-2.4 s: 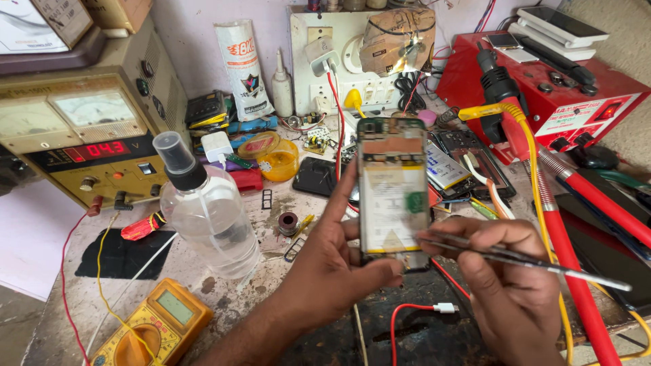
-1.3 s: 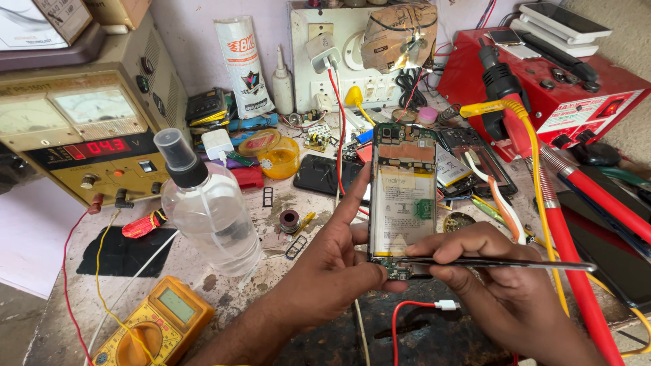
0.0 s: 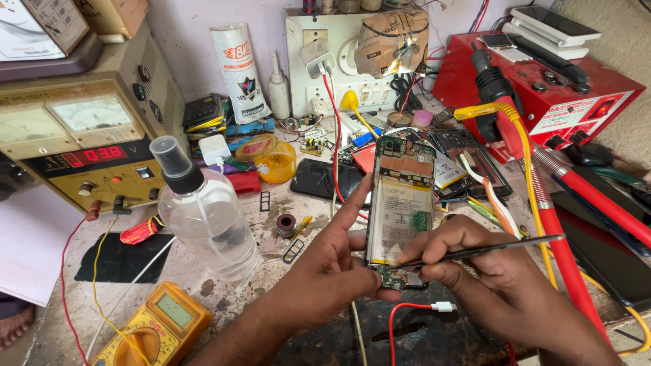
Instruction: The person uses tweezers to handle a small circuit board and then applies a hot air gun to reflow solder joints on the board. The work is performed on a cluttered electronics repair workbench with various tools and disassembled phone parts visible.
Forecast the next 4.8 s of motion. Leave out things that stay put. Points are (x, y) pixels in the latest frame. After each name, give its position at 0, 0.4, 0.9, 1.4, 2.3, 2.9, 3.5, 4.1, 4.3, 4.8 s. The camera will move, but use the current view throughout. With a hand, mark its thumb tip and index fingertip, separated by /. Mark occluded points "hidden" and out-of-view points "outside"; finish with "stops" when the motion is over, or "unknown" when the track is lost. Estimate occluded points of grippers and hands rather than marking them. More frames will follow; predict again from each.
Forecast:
opened smartphone with exposed battery: (402, 211) (402, 218) (406, 223) (406, 222) (406, 222) (406, 224) (406, 224) (406, 223) (405, 220) (402, 207)
black metal tweezers: (480, 251) (478, 253) (468, 245) (465, 247) (466, 248) (475, 259) (475, 259) (508, 241) (563, 237) (431, 252)
left hand: (375, 279)/(365, 177) (375, 283)/(372, 181) (375, 287)/(378, 184) (378, 282)/(376, 184) (376, 282)/(378, 186) (376, 281)/(379, 188) (378, 282)/(377, 187) (380, 280)/(375, 186) (379, 278)/(374, 182) (377, 276)/(366, 178)
right hand: (432, 272)/(430, 265) (432, 274)/(428, 265) (429, 271)/(426, 265) (427, 272)/(424, 266) (423, 274)/(420, 270) (433, 277)/(428, 266) (432, 278)/(429, 268) (464, 260)/(462, 240) (525, 246)/(513, 241) (398, 269)/(395, 256)

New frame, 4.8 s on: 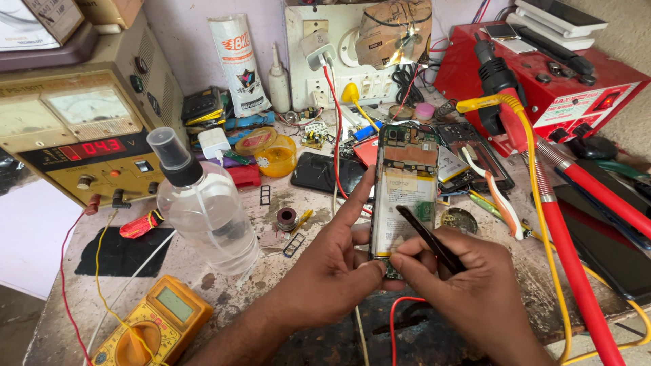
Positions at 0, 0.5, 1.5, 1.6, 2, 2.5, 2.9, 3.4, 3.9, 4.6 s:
opened smartphone with exposed battery: (406, 200) (402, 199) (378, 188) (370, 189) (339, 166) (332, 171) (355, 182) (375, 176) (371, 183) (369, 179)
black metal tweezers: (435, 245) (432, 240) (432, 226) (420, 212) (400, 226) (414, 248) (414, 248) (414, 248) (414, 248) hidden
red USB cable with white plug: (402, 299) (402, 299) (402, 299) (402, 299) (402, 299) (403, 298) (418, 273) (437, 279) (434, 301) (426, 305)
small green circuit board: (393, 270) (391, 268) (388, 249) (381, 247) (369, 223) (366, 223) (380, 218) (404, 213) (405, 222) (403, 226)
left hand: (379, 270)/(368, 171) (381, 270)/(365, 170) (375, 238)/(342, 173) (373, 235)/(341, 173) (359, 223)/(340, 171) (357, 217)/(339, 172) (366, 203)/(363, 178) (393, 200)/(384, 176) (394, 209)/(377, 180) (394, 214)/(374, 181)
right hand: (401, 262)/(398, 249) (403, 261)/(402, 253) (415, 237)/(414, 216) (425, 222)/(420, 206) (410, 243)/(412, 233) (438, 308)/(442, 287) (461, 258)/(453, 241) (426, 236)/(426, 222) (419, 243)/(424, 234) (412, 252)/(417, 239)

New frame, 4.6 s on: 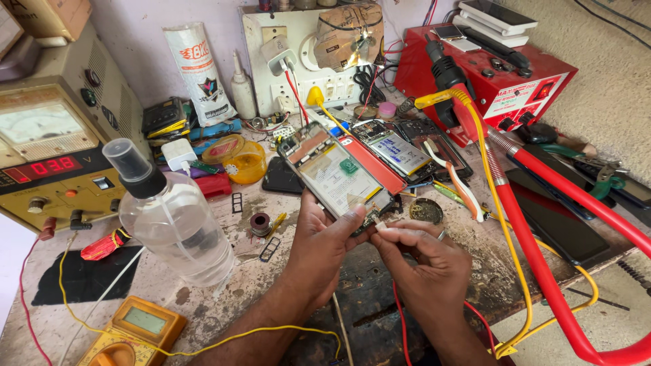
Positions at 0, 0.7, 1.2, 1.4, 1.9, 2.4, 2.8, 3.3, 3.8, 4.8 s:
opened smartphone with exposed battery: (335, 177) (338, 178) (341, 188) (342, 188) (335, 172) (337, 170) (335, 173) (350, 193) (353, 194) (334, 171)
red USB cable with white plug: (396, 290) (405, 322) (406, 310) (406, 309) (406, 320) (401, 301) (398, 304) (397, 270) (399, 274) (407, 324)
left hand: (360, 208)/(340, 178) (362, 212)/(342, 184) (358, 205)/(349, 188) (358, 205)/(349, 188) (363, 209)/(343, 183) (365, 214)/(343, 186) (365, 212)/(345, 183) (352, 199)/(361, 190) (351, 197)/(360, 190) (363, 212)/(341, 181)
right hand: (381, 242)/(384, 230) (378, 236)/(385, 228) (379, 237)/(386, 229) (380, 238)/(385, 227) (378, 237)/(384, 227) (382, 237)/(391, 227) (380, 236)/(404, 240) (393, 235)/(396, 218) (391, 237)/(393, 220) (379, 235)/(384, 220)

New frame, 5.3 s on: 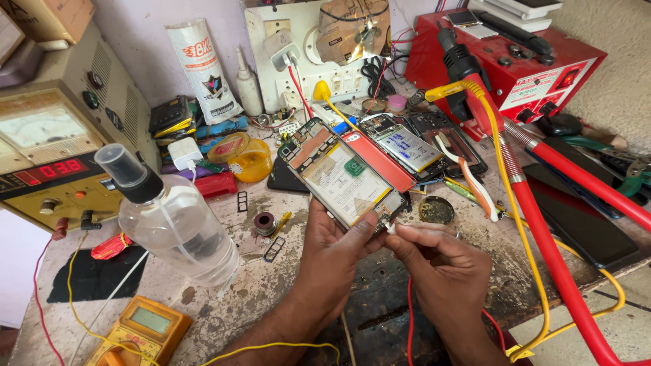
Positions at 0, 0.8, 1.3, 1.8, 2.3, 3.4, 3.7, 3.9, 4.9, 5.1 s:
opened smartphone with exposed battery: (341, 174) (340, 170) (342, 171) (334, 182) (338, 197) (341, 197) (342, 195) (344, 197) (330, 198) (326, 193)
red USB cable with white plug: (410, 287) (408, 290) (405, 298) (387, 283) (372, 314) stops
small green circuit board: (382, 218) (384, 222) (379, 223) (353, 232) (353, 246) (353, 252) (354, 250) (353, 248) (343, 248) (340, 246)
left hand: (371, 213)/(351, 184) (371, 218)/(349, 186) (370, 219)/(349, 178) (331, 191)/(342, 177) (342, 197)/(356, 196) (338, 197)/(351, 197) (338, 197)/(351, 199) (338, 195)/(358, 206) (316, 196)/(331, 165) (315, 195)/(325, 158)
right hand: (396, 243)/(402, 229) (395, 245)/(399, 232) (387, 244)/(389, 233) (395, 235)/(398, 226) (362, 243)/(367, 233) (358, 246)/(371, 240) (360, 249)/(371, 239) (361, 243)/(374, 243) (356, 249)/(349, 232) (349, 245)/(348, 230)

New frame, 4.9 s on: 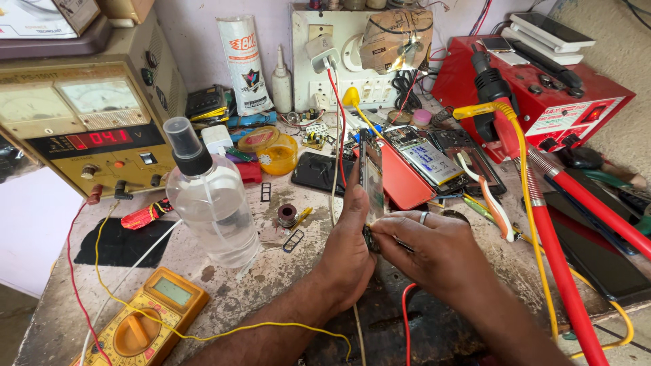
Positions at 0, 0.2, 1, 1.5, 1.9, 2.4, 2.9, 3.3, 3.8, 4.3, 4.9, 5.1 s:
opened smartphone with exposed battery: (370, 188) (368, 183) (356, 180) (381, 169) (405, 160) (392, 171) stops
red USB cable with white plug: (409, 288) (409, 288) (409, 288) (409, 288) (409, 288) (409, 288) (409, 288) (409, 288) (409, 288) (406, 298) (449, 250) (449, 250)
small green circuit board: (370, 240) (368, 237) (379, 227) (450, 241) (432, 248) (411, 257) (399, 249) (390, 242) (378, 233) (352, 234) (373, 260) (377, 252)
left hand: (353, 187)/(366, 161) (353, 186)/(362, 155) (340, 179)/(344, 149) (367, 151)/(370, 151) (393, 165)/(400, 164) (365, 288)/(359, 267) (340, 318)/(318, 301) (291, 298)/(293, 273) (360, 225)/(366, 211) (342, 230)/(344, 217) (362, 273)/(353, 254) (336, 285)/(320, 269)
right hand: (381, 243)/(378, 226) (376, 238)/(377, 223) (393, 224)/(389, 212) (453, 246)/(452, 235) (435, 272)/(436, 260) (414, 263)/(407, 246) (361, 263)/(366, 253) (379, 233)/(378, 222) (381, 246)/(389, 230) (396, 319)/(399, 299) (376, 266)/(372, 250) (370, 260)/(367, 238)

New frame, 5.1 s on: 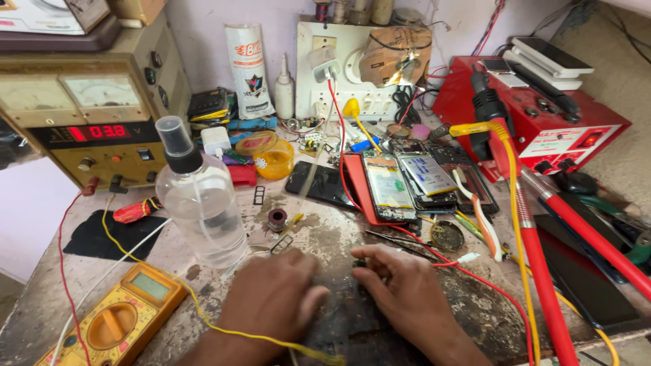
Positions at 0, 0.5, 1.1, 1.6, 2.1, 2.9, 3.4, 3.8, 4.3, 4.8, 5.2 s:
black metal tweezers: (399, 242) (399, 242) (399, 242) (399, 242) (381, 231) (281, 127) (280, 137) (313, 130) (390, 285) (369, 302) (368, 304)
small green circuit board: (363, 264) (349, 273) (349, 273) (359, 268) (348, 263) (343, 254) (338, 253) (338, 254) (339, 256) (342, 262) (346, 262)
left hand: (320, 295)/(306, 278) (372, 365)/(376, 357) (365, 281)/(357, 249) (356, 289)/(361, 260) (353, 288)/(342, 257) (349, 277)/(335, 249) (347, 277)/(331, 247) (345, 278)/(332, 247) (336, 278)/(339, 246) (337, 265)/(346, 253) (340, 264)/(344, 252)
right hand: (356, 272)/(355, 249) (367, 270)/(367, 255) (381, 257)/(377, 241) (358, 173)/(359, 163) (399, 248)/(404, 234) (289, 140)/(289, 132) (289, 147)/(289, 141) (321, 143)/(325, 136) (398, 294)/(398, 288) (384, 321)/(382, 313) (385, 330)/(382, 323)

